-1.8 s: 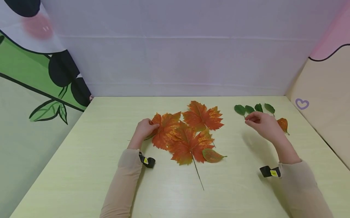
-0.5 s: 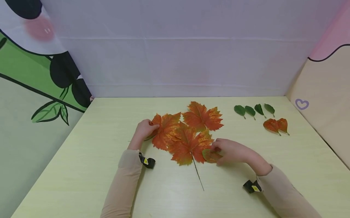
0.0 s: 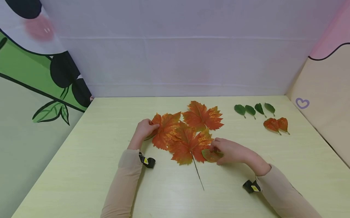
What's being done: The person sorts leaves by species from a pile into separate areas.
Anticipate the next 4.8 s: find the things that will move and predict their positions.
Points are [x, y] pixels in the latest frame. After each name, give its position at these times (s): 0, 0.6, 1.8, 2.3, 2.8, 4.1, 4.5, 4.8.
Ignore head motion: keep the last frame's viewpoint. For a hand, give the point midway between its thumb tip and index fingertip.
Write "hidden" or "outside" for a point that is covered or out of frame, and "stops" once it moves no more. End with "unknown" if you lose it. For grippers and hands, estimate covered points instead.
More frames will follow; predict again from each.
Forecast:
small orange oval leaf: [212, 155] [208, 146] [259, 125] [265, 126] [265, 126] [261, 132] stops
right hand: [209, 157] [211, 147] [256, 125] [262, 126] [263, 123] [204, 110] [199, 107] [198, 108]

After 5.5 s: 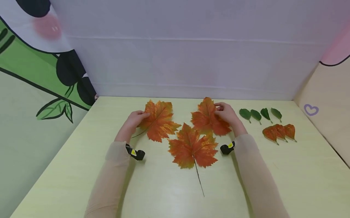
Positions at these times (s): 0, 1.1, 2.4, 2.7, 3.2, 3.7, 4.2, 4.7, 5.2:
orange maple leaf with curved stem: [159, 121] [125, 113] stops
large orange maple leaf with long stem: [193, 147] [193, 147] [193, 147] [193, 147] [193, 147] [194, 147] [192, 144] [181, 137] [172, 128]
left hand: [144, 114] [107, 111] [122, 115] [145, 122] [169, 138] [174, 140] [174, 132] [166, 122] [159, 114]

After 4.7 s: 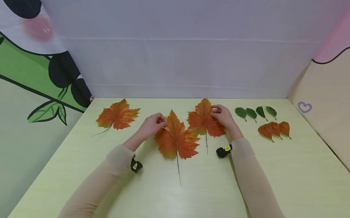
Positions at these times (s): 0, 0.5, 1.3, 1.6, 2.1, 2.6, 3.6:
large orange maple leaf with long stem: [176, 136] [167, 128] [159, 118] [158, 114] [158, 115] [158, 116] hidden
left hand: [161, 123] [155, 115] [148, 103] [145, 101] [144, 103] [143, 106] unknown

